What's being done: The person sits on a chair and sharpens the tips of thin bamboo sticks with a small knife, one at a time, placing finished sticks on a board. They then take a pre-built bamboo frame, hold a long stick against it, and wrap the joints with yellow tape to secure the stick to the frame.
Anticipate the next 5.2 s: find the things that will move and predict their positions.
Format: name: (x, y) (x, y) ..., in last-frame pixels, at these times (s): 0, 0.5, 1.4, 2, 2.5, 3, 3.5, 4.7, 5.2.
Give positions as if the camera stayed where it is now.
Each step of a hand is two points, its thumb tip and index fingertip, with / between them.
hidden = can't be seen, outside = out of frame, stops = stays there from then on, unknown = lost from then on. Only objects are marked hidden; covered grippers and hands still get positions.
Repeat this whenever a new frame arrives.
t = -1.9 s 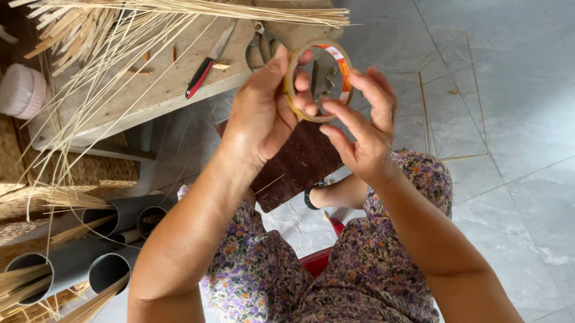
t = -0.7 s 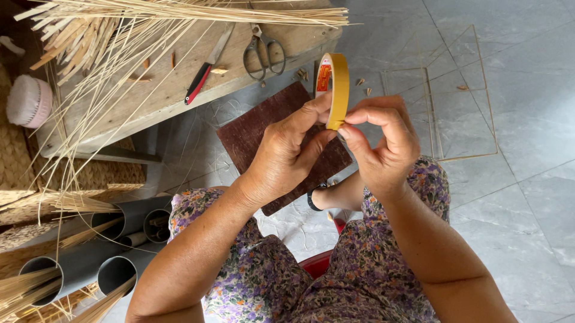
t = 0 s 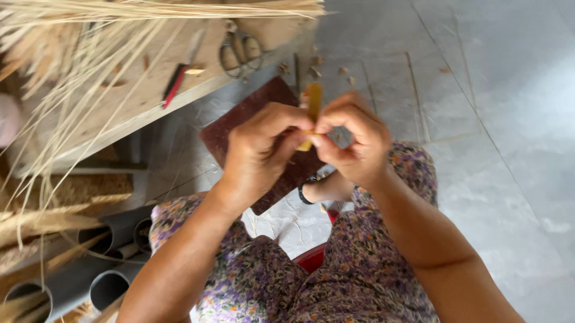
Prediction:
yellow tape roll: (311, 112) (260, 144) (184, 117) (177, 229) (224, 242) (235, 259) (346, 257) (449, 230) (504, 225)
box-shaped bamboo frame: (418, 90) (418, 90) (514, 93) (290, 147) (301, 151) (292, 166) (330, 151) (321, 161) (283, 180)
left hand: (310, 133)/(309, 119) (244, 133)/(240, 128) (123, 111)/(127, 116) (124, 249)/(129, 244) (185, 244)/(186, 240) (216, 266)/(214, 267) (248, 242)/(248, 244) (186, 237)/(190, 232) (127, 262)/(135, 262)
right hand: (310, 130)/(320, 126) (402, 99)/(424, 85) (538, 125)/(530, 124) (420, 176)/(426, 161) (411, 192)/(411, 181) (424, 223)/(417, 201) (366, 284)/(363, 273) (466, 234)/(455, 220) (508, 253)/(532, 250)

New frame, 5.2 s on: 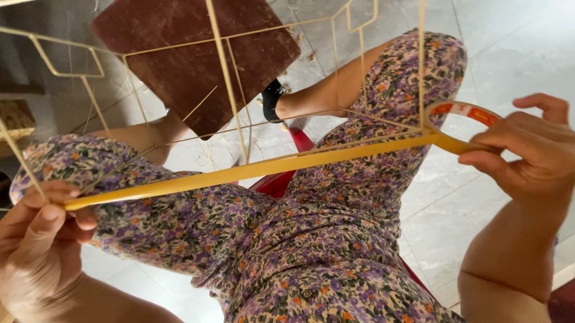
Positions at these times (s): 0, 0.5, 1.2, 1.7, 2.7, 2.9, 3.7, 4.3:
yellow tape roll: (463, 128) (444, 116) (433, 98) (434, 82) (422, 91) (411, 99) (387, 87) (457, 64)
box-shaped bamboo frame: (234, 94) (224, 89) (256, 61) (273, 56) (233, 62) (215, 69) (215, 45) (285, 12)
left hand: (52, 209)/(65, 208) (51, 200)/(60, 190) (178, 161)/(155, 144) (233, 138)/(217, 128) (244, 142)/(237, 133) (248, 149)/(233, 129) (389, 105)/(378, 97) (447, 165)/(426, 146)
right hand: (461, 155)/(482, 149) (437, 135)/(456, 132) (303, 146)/(293, 113) (261, 136)/(255, 113) (285, 125)/(273, 107) (303, 146)/(299, 116) (381, 112)/(382, 103) (452, 87)/(458, 65)

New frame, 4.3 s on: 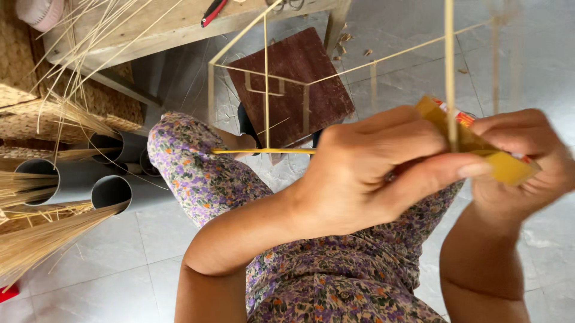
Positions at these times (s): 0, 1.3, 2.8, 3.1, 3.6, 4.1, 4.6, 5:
yellow tape roll: (476, 139) (560, 129) (480, 109) (490, 119) (544, 198) (570, 216) outside outside
box-shaped bamboo frame: (350, 81) (354, 86) (325, 74) (343, 75) (447, 86) (454, 89) (463, 114) (501, 108)
small dark red wooden stool: (289, 90) (289, 90) (289, 90) (289, 90) (289, 90) (300, 89) (320, 115) (325, 105)
left hand: (455, 175)/(440, 165) (251, 188)/(247, 189) (334, 157)/(332, 147) (341, 158)/(323, 131) (259, 97)/(236, 100) (303, 100)/(277, 91) (336, 145)/(313, 108) (351, 164)/(357, 129)
right hand: (471, 152)/(479, 144) (515, 155)/(544, 143) (355, 137)/(350, 129) (390, 133)/(379, 135) (569, 177)/(562, 172) outside/(567, 201) (564, 207)/(555, 201) (566, 208)/(555, 200)

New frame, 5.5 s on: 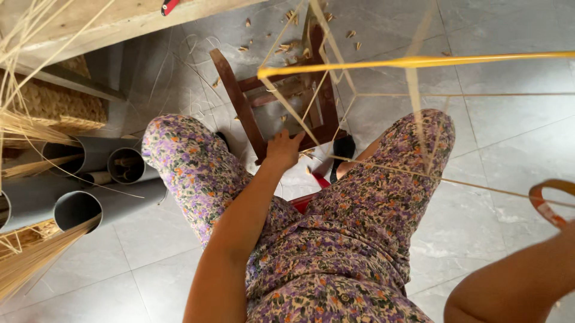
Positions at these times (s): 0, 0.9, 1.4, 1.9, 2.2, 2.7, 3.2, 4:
yellow tape roll: (555, 204) (433, 116) (403, 116) (394, 145) (342, 121) (312, 114) (311, 118) (444, 139)
box-shaped bamboo frame: (418, 112) (298, 92) (271, 85) (227, 89) (239, 89) (319, 77) (320, 75) (273, 94)
left hand: (298, 151)/(306, 131) (322, 260)/(332, 243) (380, 148)/(388, 135) (366, 144)/(341, 149) (191, 119)/(186, 141) (186, 114)/(194, 125) (207, 129)/(207, 127) (168, 158)/(172, 155)
right hand: (535, 160)/(524, 153) (327, 153)/(324, 129) (401, 144)/(418, 119) (414, 171)/(406, 154) (371, 141)/(362, 138) (322, 120)/(330, 111) (322, 125)/(325, 122) (441, 143)/(461, 150)

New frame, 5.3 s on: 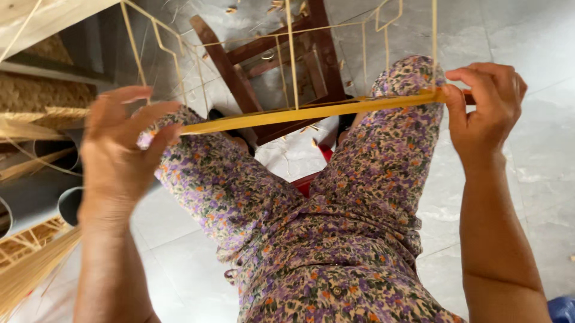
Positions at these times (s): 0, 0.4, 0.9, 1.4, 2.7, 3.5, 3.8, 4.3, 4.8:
yellow tape roll: (456, 96) (462, 97) (461, 103) (451, 109) (425, 110) (291, 137) (294, 128) (449, 97) (490, 103)
box-shaped bamboo frame: (287, 58) (295, 57) (292, 58) (284, 67) (260, 52) (356, 36) (340, 32) (337, 37) (295, 53)
left hand: (181, 131)/(177, 110) (254, 127)/(260, 112) (248, 128)/(243, 121) (291, 124)/(287, 111) (411, 103)/(392, 102) (231, 142)/(252, 157) (237, 133)/(225, 128) (239, 144)/(242, 141) (206, 173)/(209, 164)
right hand: (440, 89)/(445, 85) (295, 102)/(293, 81) (265, 124)/(273, 120) (306, 117)/(301, 102) (423, 123)/(415, 121) (302, 181)/(325, 139) (306, 165)/(330, 123) (440, 112)/(444, 89) (494, 116)/(519, 108)

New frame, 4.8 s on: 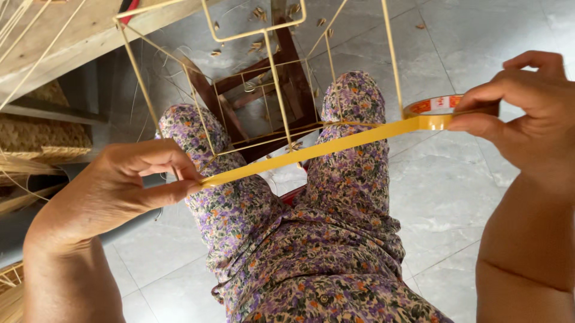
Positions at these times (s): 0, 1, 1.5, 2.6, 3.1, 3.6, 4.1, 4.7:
yellow tape roll: (447, 112) (419, 110) (421, 107) (323, 107) (247, 182) (260, 197) (434, 169) (407, 109)
box-shaped bamboo frame: (270, 81) (277, 79) (279, 75) (194, 66) (205, 92) (226, 81) (263, 109) (247, 94)
left hand: (194, 193)/(197, 185) (273, 165)/(283, 140) (278, 162)/(256, 167) (281, 135)/(304, 116) (240, 167)/(232, 155) (224, 208)/(219, 195) (262, 215)/(260, 203) (248, 204)/(241, 196)
right hand: (453, 122)/(472, 114) (316, 150)/(308, 138) (317, 148)/(307, 138) (320, 139)/(328, 130) (257, 213)/(271, 170) (264, 225)/(270, 192) (426, 234)/(435, 195) (398, 145)/(423, 120)

